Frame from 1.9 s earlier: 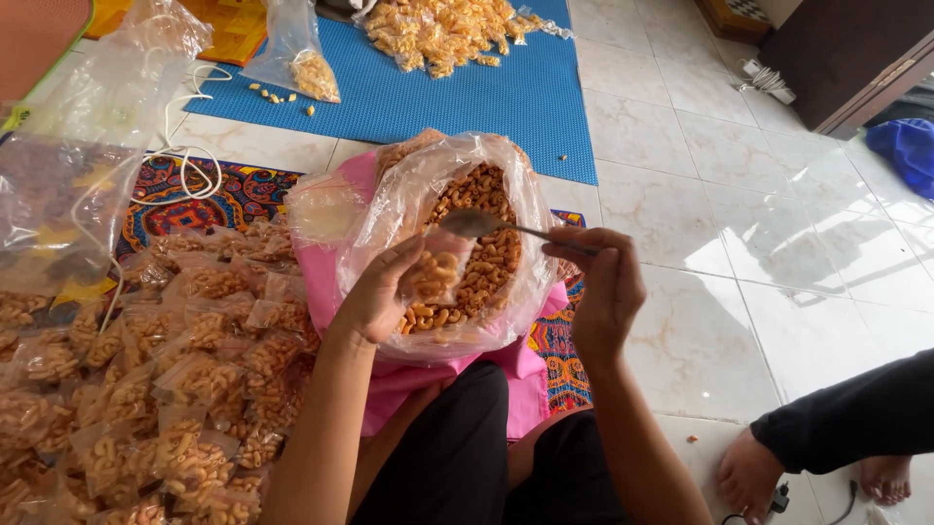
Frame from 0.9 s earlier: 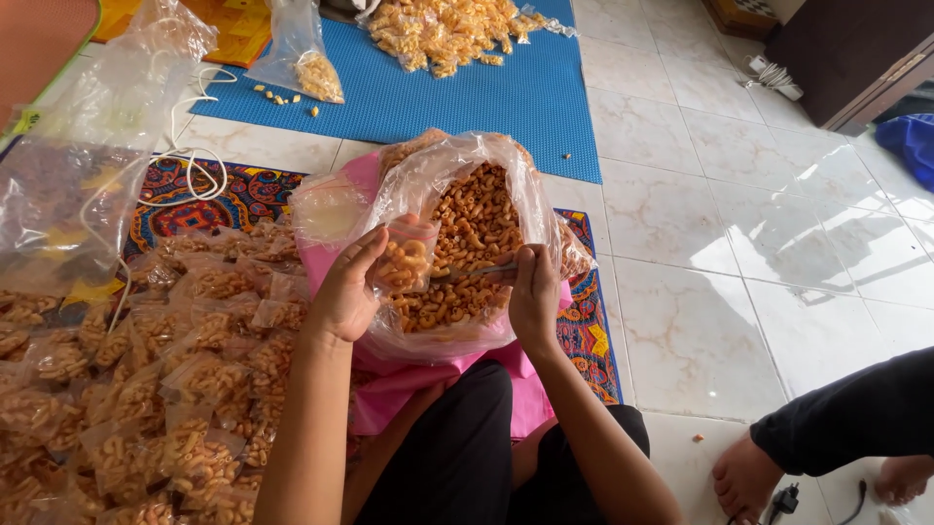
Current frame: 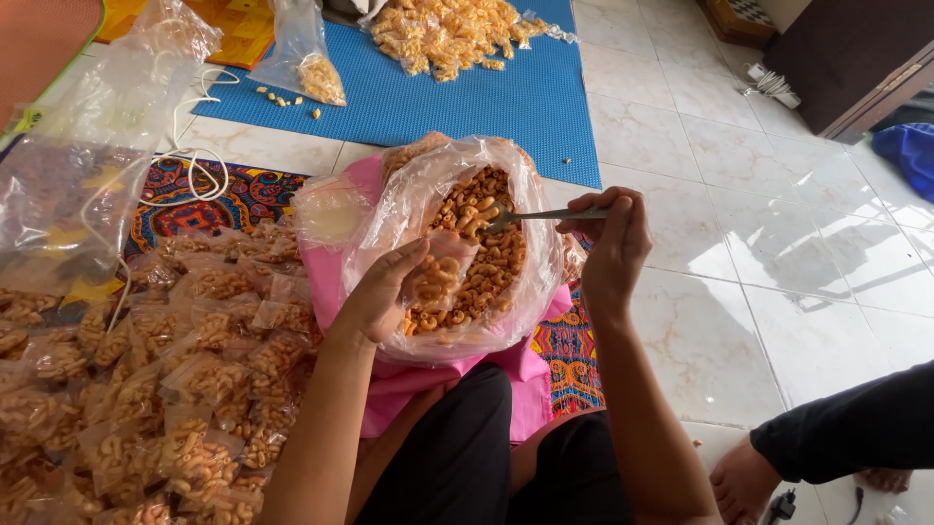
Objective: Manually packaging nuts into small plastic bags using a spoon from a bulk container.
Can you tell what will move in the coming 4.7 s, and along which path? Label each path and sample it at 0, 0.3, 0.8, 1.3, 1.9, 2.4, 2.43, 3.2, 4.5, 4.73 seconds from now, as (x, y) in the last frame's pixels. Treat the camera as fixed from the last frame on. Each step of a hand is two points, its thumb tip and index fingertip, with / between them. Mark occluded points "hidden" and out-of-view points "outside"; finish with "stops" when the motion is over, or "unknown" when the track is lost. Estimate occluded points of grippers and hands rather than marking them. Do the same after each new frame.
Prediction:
metal spoon: (525, 217) (514, 212) (495, 216) (503, 228) (494, 227) (504, 228) (505, 227) (457, 304) (519, 206) (508, 214)
small clear plastic bag: (438, 271) (441, 269) (445, 266) (451, 270) (451, 270) (454, 273) (454, 273) (384, 258) (439, 267) (447, 266)
left hand: (424, 242)/(443, 243) (431, 234)/(454, 241) (430, 230)/(454, 234) (433, 236)/(449, 245) (432, 238)/(450, 244) (438, 242)/(443, 255) (440, 240)/(448, 253) (359, 226)/(394, 218) (428, 228)/(446, 252) (427, 232)/(447, 249)
right hand: (631, 198)/(602, 202) (607, 194)/(573, 190) (584, 199)/(547, 200) (571, 198)/(543, 211) (579, 204)/(546, 215) (599, 190)/(569, 203) (600, 190)/(570, 203) (514, 255)/(497, 271) (619, 189)/(593, 198) (598, 194)/(566, 198)

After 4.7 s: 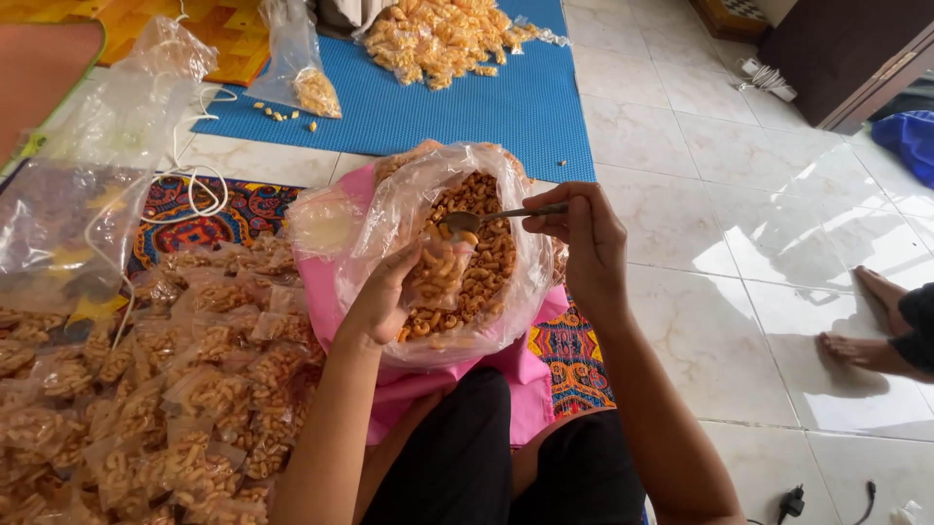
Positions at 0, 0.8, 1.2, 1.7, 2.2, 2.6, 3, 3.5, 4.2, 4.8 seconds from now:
metal spoon: (496, 216) (483, 222) (491, 236) (495, 231) (488, 247) (486, 240) (486, 242) (476, 245) (531, 369) (536, 365)
small clear plastic bag: (439, 270) (446, 272) (450, 274) (447, 278) (451, 289) (444, 284) (445, 283) (444, 290) (447, 293) (453, 295)
left hand: (418, 236)/(439, 253) (454, 277)/(451, 254) (452, 272)/(450, 256) (453, 277)/(453, 262) (460, 273)/(468, 259) (449, 264)/(457, 263) (451, 275)/(459, 258) (453, 266)/(460, 275) (451, 271)/(452, 269) (471, 287)/(466, 273)
right hand: (585, 193)/(554, 198) (572, 213)/(538, 222) (603, 232)/(565, 242) (633, 235)/(588, 246) (596, 248)/(558, 258) (606, 252)/(567, 260) (594, 243)/(559, 252) (586, 239)/(550, 247) (468, 282)/(468, 273) (472, 287)/(473, 279)

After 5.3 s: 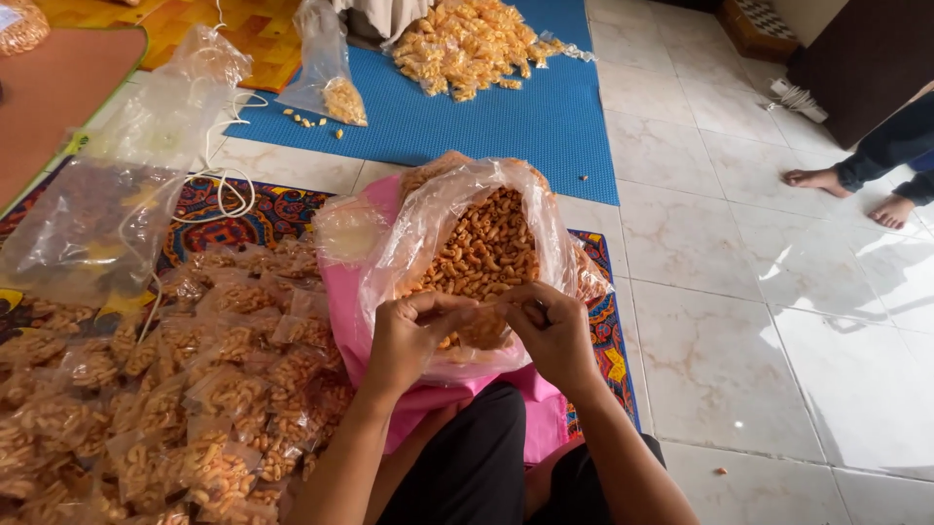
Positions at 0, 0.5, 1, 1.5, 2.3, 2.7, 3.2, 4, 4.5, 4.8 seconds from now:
metal spoon: (546, 382) (537, 379) (528, 376) (556, 356) hidden hidden hidden hidden (595, 439) (573, 405)
small clear plastic bag: (480, 324) (379, 431) hidden hidden hidden hidden hidden hidden hidden hidden
small clear plastic bag: hidden hidden hidden (353, 226) (447, 386) (457, 433) (466, 393) (462, 391) (471, 399) (484, 446)
left hand: (472, 317)/(472, 307) (343, 421)/(352, 404) (309, 255)/(285, 233) (340, 217)/(324, 218) (444, 382)/(434, 369) (468, 439)/(465, 400) (468, 416)/(453, 418) (452, 408)/(447, 427) (480, 430)/(477, 428) (478, 426)/(485, 414)
right hand: (501, 310)/(503, 306) (445, 395)/(441, 388) (550, 340)/(521, 325) (574, 324)/(538, 323) (486, 374)/(480, 354) (489, 431)/(481, 433) (495, 411)/(496, 401) (498, 427)/(475, 404) (498, 414)/(491, 405) (490, 456)/(477, 433)

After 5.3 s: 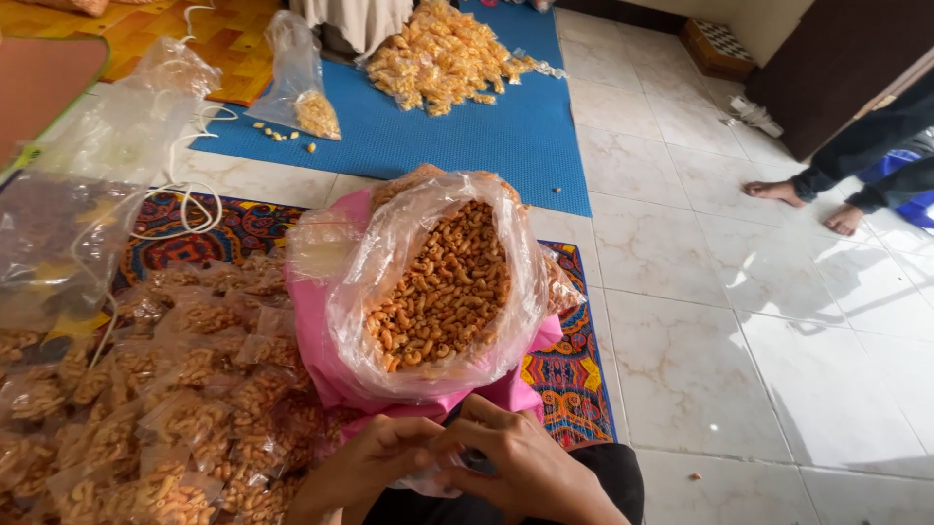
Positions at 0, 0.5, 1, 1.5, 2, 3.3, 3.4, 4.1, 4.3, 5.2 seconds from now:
metal spoon: (506, 359) (463, 296) (462, 228) (476, 270) (438, 286) (469, 317) (456, 313) (448, 317) (453, 317) (467, 253)
small clear plastic bag: (430, 475) (404, 437) (398, 428) (382, 431) (367, 425) (352, 358) (346, 320) (352, 307) (357, 310) (403, 319)
left hand: (430, 462)/(454, 445) (391, 427)/(426, 404) (388, 425)/(413, 392) (368, 422)/(397, 405) (347, 412)/(381, 395) (337, 356)/(363, 324) (323, 310)/(351, 282) (335, 280)/(355, 266) (341, 276)/(364, 267) (401, 283)/(416, 287)
right hand: (447, 476)/(443, 454) (503, 304)/(482, 294) (452, 272)/(444, 249) (471, 304)/(465, 300) (431, 330)/(428, 320) (515, 328)/(501, 326) (503, 325)/(487, 330) (502, 316)/(485, 323) (503, 312)/(483, 317) (550, 242)/(521, 242)

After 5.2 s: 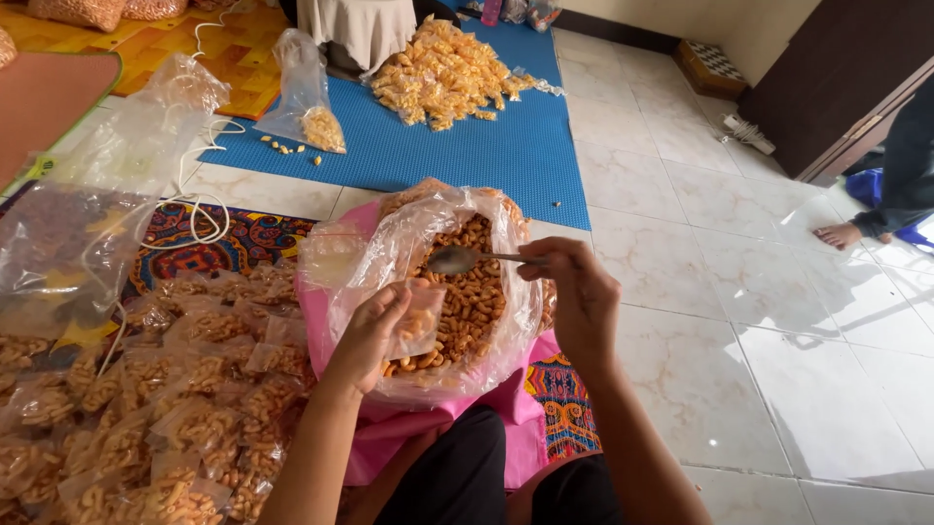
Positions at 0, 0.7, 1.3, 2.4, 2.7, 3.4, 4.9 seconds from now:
metal spoon: (479, 258) (458, 299) (455, 314) (458, 274) (462, 263) (457, 303) (476, 271)
small clear plastic bag: (414, 321) (366, 313) (376, 312) (430, 308) (422, 309) (357, 311) (433, 335)
left hand: (414, 286)/(428, 291) (353, 288)/(370, 276) (361, 288)/(379, 272) (424, 285)/(440, 277) (410, 281)/(430, 275) (325, 282)/(352, 263) (434, 298)/(450, 290)
right hand: (557, 250)/(530, 249) (505, 309)/(489, 315) (524, 312)/(503, 318) (509, 237)/(491, 249) (543, 243)/(513, 246) (505, 303)/(492, 315) (546, 266)/(522, 273)

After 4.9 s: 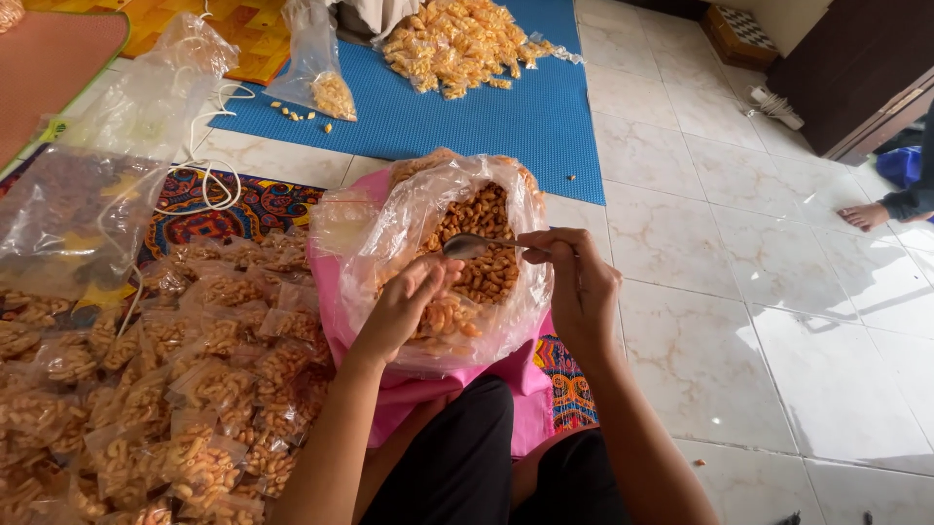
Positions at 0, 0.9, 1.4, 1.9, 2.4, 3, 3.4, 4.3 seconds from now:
metal spoon: (489, 244) (505, 302) (462, 301) (484, 288) (455, 293) (505, 238) (485, 237) (467, 304)
small clear plastic bag: (442, 309) (460, 316) (377, 274) (388, 280) (399, 267) (423, 289) (433, 289) (374, 287)
left hand: (445, 271)/(460, 264) (467, 343)/(465, 276) (363, 259)/(376, 290) (375, 251)/(402, 247) (385, 232)/(414, 232) (415, 247)/(456, 255) (412, 244)/(459, 263) (338, 247)/(391, 241)
right hand: (561, 239)/(536, 247) (547, 290)/(527, 297) (513, 296)/(495, 302) (544, 281)/(522, 288) (516, 292)/(495, 301) (612, 242)/(584, 249) (576, 243)/(548, 248) (535, 286)/(512, 296)

